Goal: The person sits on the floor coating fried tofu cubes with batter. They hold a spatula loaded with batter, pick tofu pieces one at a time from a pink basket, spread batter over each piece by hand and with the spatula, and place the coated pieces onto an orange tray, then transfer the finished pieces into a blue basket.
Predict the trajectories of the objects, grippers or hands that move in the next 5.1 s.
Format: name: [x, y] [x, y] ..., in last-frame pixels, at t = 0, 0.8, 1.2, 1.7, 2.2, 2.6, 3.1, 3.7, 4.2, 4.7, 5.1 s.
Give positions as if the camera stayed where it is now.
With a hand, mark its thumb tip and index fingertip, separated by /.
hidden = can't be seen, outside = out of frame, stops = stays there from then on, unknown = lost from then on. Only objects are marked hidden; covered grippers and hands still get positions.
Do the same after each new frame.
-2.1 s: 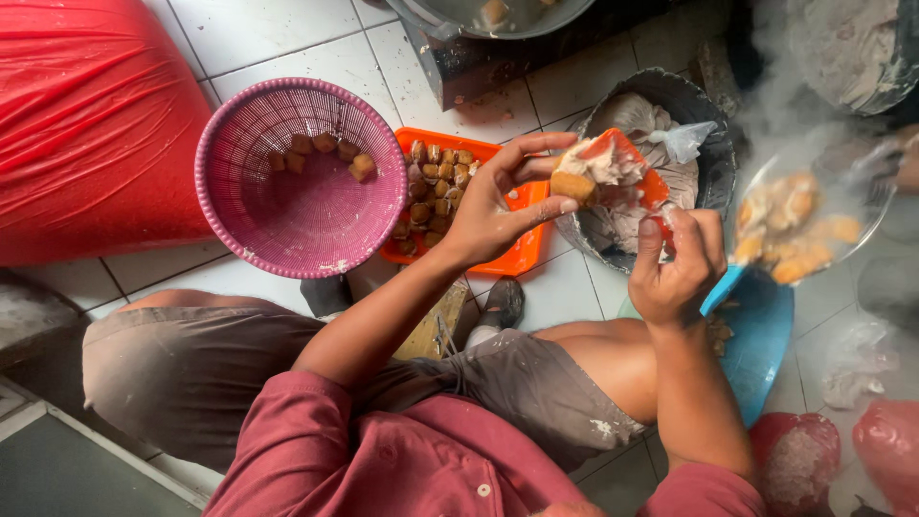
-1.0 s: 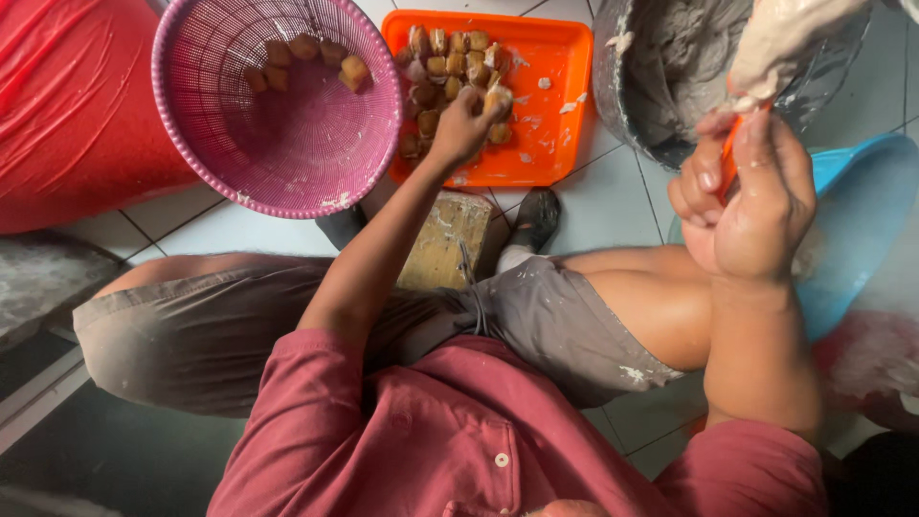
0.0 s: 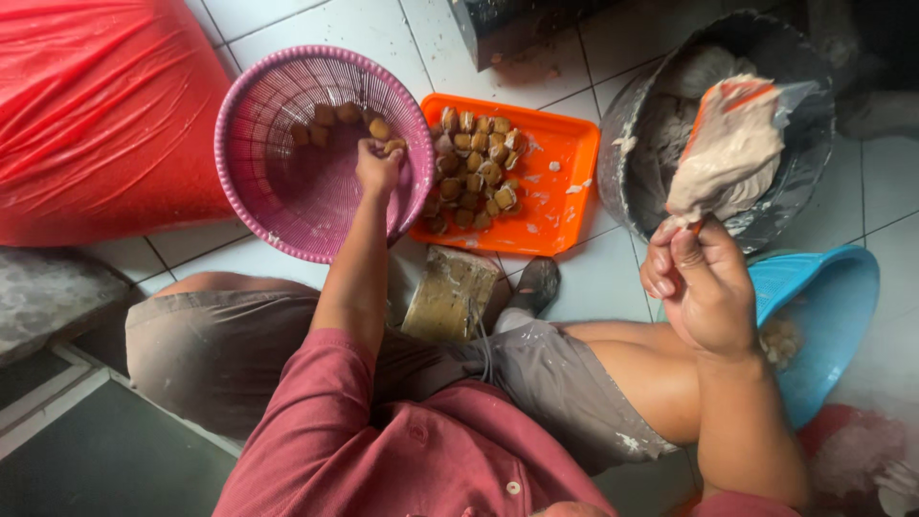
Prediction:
orange spatula: [714, 169] [723, 153] [696, 160] [721, 146] [725, 147] [647, 169] [668, 150] [665, 156] [723, 180] [694, 163] [646, 169]
fried tofu cube: [393, 148] [638, 205] [635, 211] [648, 219] [629, 221] [579, 166] [628, 172] [516, 102] hidden hidden hidden
fried tofu cube: hidden [362, 150] [362, 150] [362, 150] [362, 150] [362, 150] [362, 150] [362, 150] [362, 150] [362, 148] [493, 118]
left hand: [404, 138]/[381, 131] [623, 222]/[646, 183] [632, 231]/[649, 193] [617, 211]/[631, 194] [614, 227]/[638, 217] [576, 168]/[568, 161] [593, 221]/[600, 156] [509, 137]/[505, 102] [492, 131]/[484, 109] [365, 147]/[348, 137] [502, 118]/[489, 119]
right hand: [688, 233]/[667, 242] [646, 234]/[657, 216] [643, 233]/[646, 220] [646, 231]/[666, 222] [650, 230]/[672, 209] [667, 222]/[626, 233] [675, 201]/[673, 197] [676, 214]/[658, 220] [731, 239]/[693, 262] [692, 228]/[661, 239] [634, 237]/[624, 243]

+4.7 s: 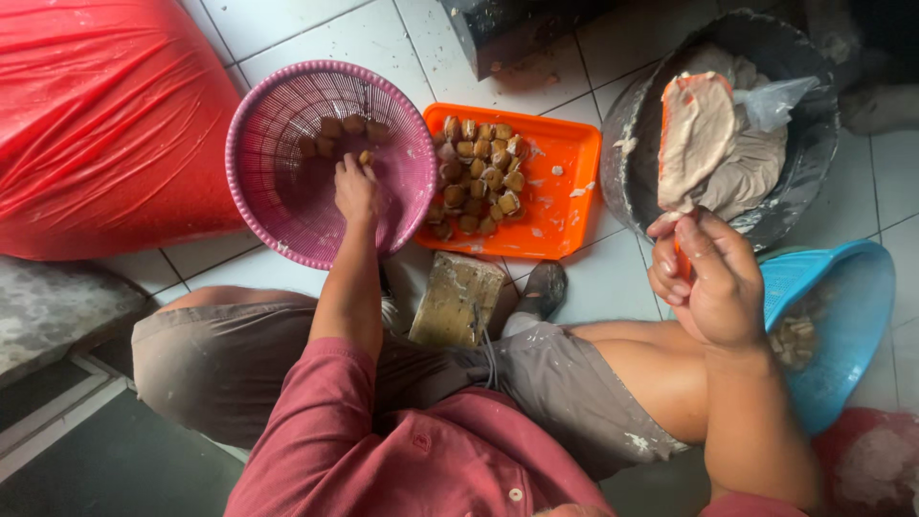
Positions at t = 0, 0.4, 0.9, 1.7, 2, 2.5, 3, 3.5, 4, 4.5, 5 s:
orange spatula: [689, 158] [643, 166] [712, 144] [668, 161] [656, 154] [660, 178] [592, 200] [682, 165] [711, 180] [667, 182] [672, 157]
fried tofu cube: [366, 158] [491, 123] [633, 219] [600, 173] [613, 196] [595, 174] [559, 149] [530, 209] [508, 206] [508, 206] hidden
fried tofu cube: [326, 146] [326, 146] [326, 146] [326, 146] [326, 146] [326, 146] [326, 146] [326, 146] [326, 146] [337, 159] [597, 159]
left hand: [370, 157]/[353, 148] [500, 123]/[488, 125] [614, 233]/[613, 218] [595, 177]/[608, 162] [602, 211]/[631, 149] [600, 201]/[596, 153] [548, 154]/[558, 122] [524, 225]/[533, 196] [437, 114]/[424, 91] [348, 154]/[327, 147] [590, 162]/[588, 162]
right hand: [691, 222]/[661, 234] [634, 234]/[624, 240] [653, 220]/[654, 212] [674, 220]/[635, 218] [672, 210]/[658, 192] [672, 213]/[694, 196] [627, 236]/[642, 217] [683, 222]/[646, 223] [729, 235]/[681, 256] [680, 238]/[642, 248] [614, 240]/[634, 217]

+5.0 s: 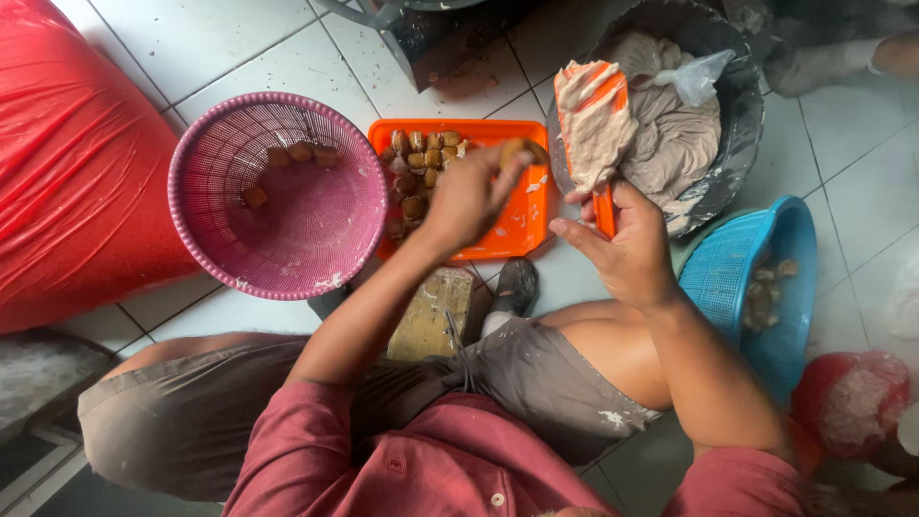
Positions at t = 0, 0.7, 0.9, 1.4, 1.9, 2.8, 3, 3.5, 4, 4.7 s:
orange spatula: [596, 141] [622, 128] [610, 135] [575, 138] [581, 143] [590, 138] [579, 151] [616, 151] [722, 129] [620, 169]
fried tofu cube: [520, 152] [567, 215] [555, 188] [552, 200] [488, 122] [539, 160] [523, 153] [471, 179] [469, 191] [469, 191]
fried tofu cube: [256, 195] [256, 195] [256, 195] [256, 195] [256, 195] [256, 195] [256, 195] [256, 195] [256, 195] [273, 208]
left hand: [521, 156]/[523, 156] [552, 219]/[571, 209] [545, 184]/[550, 182] [544, 202]/[553, 175] [469, 137]/[485, 128] [501, 183]/[517, 146] [525, 186]/[508, 140] [464, 197]/[466, 174] [321, 106]/[317, 99] [290, 204]/[281, 199]
right hand: [556, 228]/[571, 203] [595, 200]/[592, 205] [591, 201]/[585, 203] [594, 195]/[578, 192] [601, 186]/[607, 185] [610, 181]/[627, 167] [611, 186]/[631, 164] [631, 201]/[641, 195] [725, 169]/[694, 175] [619, 175]/[607, 180]

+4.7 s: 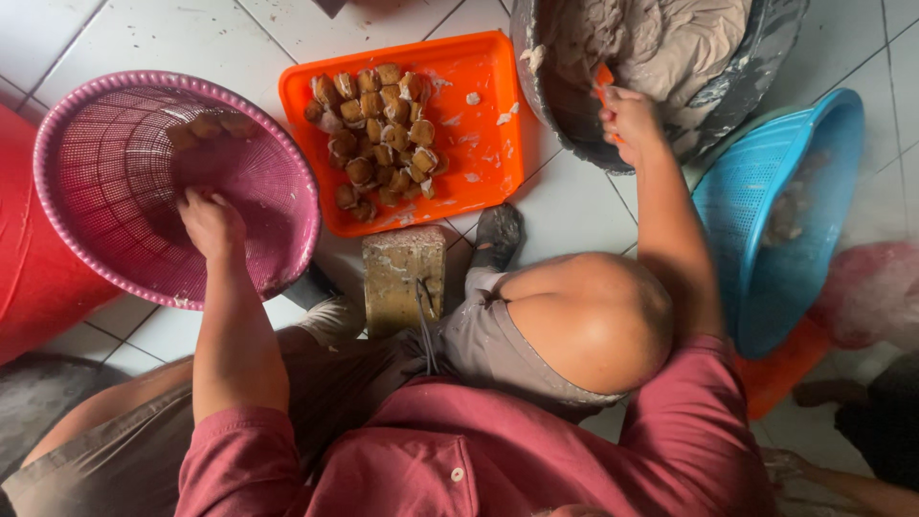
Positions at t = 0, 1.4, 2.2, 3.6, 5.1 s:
orange spatula: [603, 72] [547, 103] [513, 141] [568, 109] [599, 112]
fried tofu cube: [191, 197] [442, 285] [365, 214] [385, 175] hidden
fried tofu cube: [207, 126] [207, 126] [207, 126] [207, 126] [507, 186]
left hand: [214, 183]/[203, 179] [490, 235]/[482, 203] [423, 161]/[431, 139] [435, 173]/[412, 138] [492, 216]/[514, 175]
right hand: [602, 80]/[588, 88] [486, 236]/[517, 201] [542, 204]/[505, 217] [578, 185]/[558, 189] [507, 231]/[537, 200]

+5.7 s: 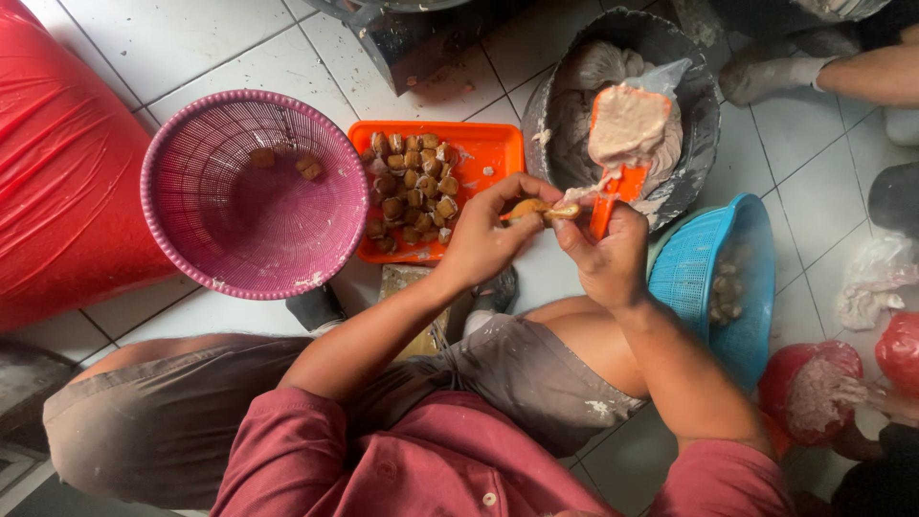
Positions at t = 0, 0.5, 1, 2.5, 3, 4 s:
orange spatula: [626, 151] [645, 111] [578, 150] [668, 173] [649, 173] [602, 154]
fried tofu cube: [540, 211] [545, 195] [511, 148] [458, 239] [468, 245] [468, 245]
left hand: [539, 218]/[549, 183] [533, 195]/[533, 181] [495, 156]/[501, 152] [471, 218]/[454, 187] [334, 184]/[305, 143] [294, 157]/[286, 169]
right hand: [558, 221]/[564, 208] [565, 203]/[578, 184] [594, 200]/[554, 218] [665, 196]/[638, 202] [651, 205]/[643, 196] [610, 174]/[597, 171]

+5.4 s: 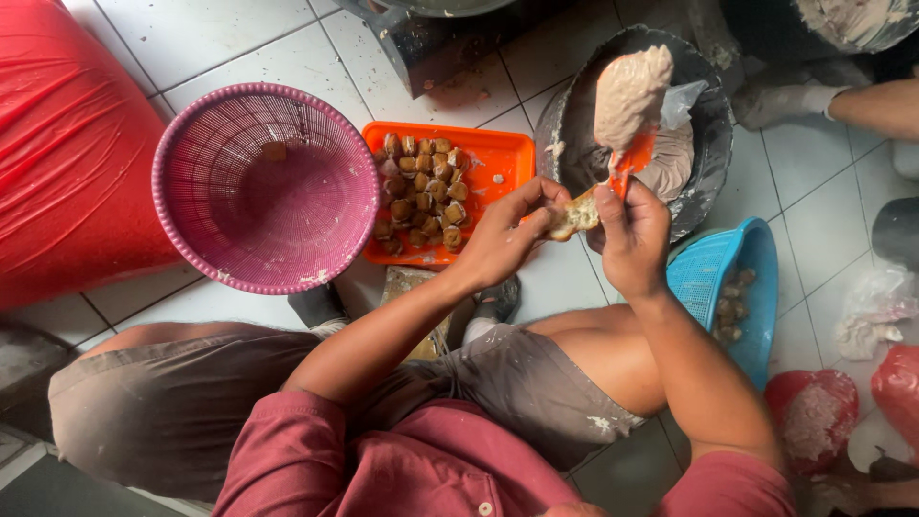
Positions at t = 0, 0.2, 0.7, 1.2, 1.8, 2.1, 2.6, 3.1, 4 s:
orange spatula: [632, 126] [631, 136] [582, 159] [580, 169] [588, 153] [633, 147] [635, 138] [632, 134] [640, 117]
fried tofu cube: [577, 214] [569, 207] [547, 147] [504, 143] [473, 147] [479, 174] [487, 218] [487, 218] hidden
fried tofu cube: [273, 151] [273, 151] [273, 151] [273, 151] [273, 151] [273, 151] [265, 158] [340, 94] [560, 205]
left hand: [552, 214]/[564, 209] [562, 197]/[565, 208] [538, 177]/[541, 135] [520, 157]/[522, 123] [486, 161]/[477, 133] [495, 199]/[482, 157] [281, 169]/[265, 125] [356, 99]/[342, 84] [554, 206]/[566, 189]
right hand: [603, 191]/[598, 206] [601, 207]/[597, 207] [606, 197]/[606, 201] [602, 202]/[622, 192] [607, 201]/[585, 207] [650, 195]/[614, 222] [649, 189]/[618, 216] [616, 196]/[605, 199] [590, 212]/[590, 196]

